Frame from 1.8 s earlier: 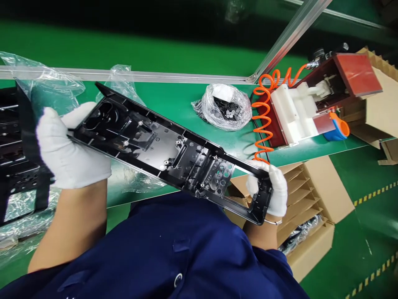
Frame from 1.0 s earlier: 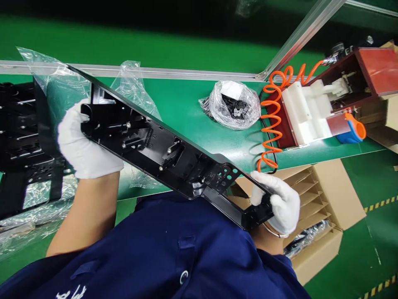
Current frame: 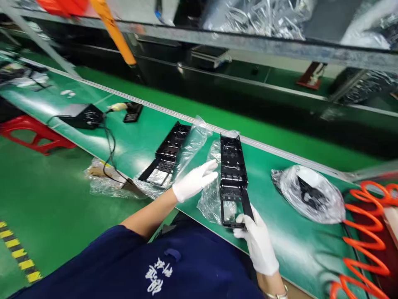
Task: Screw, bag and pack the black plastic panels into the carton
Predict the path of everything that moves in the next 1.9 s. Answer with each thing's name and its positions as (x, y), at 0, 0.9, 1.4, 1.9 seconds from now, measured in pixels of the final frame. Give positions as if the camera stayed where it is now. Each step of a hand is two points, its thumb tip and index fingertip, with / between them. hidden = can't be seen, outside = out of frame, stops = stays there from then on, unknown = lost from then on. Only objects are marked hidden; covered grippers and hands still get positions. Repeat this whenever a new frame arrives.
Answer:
corded cream-yellow electric screwdriver: (120, 106) (70, 97) (156, 121) (277, 154)
left hand: (218, 174)/(218, 161) (65, 84)/(76, 95) unknown

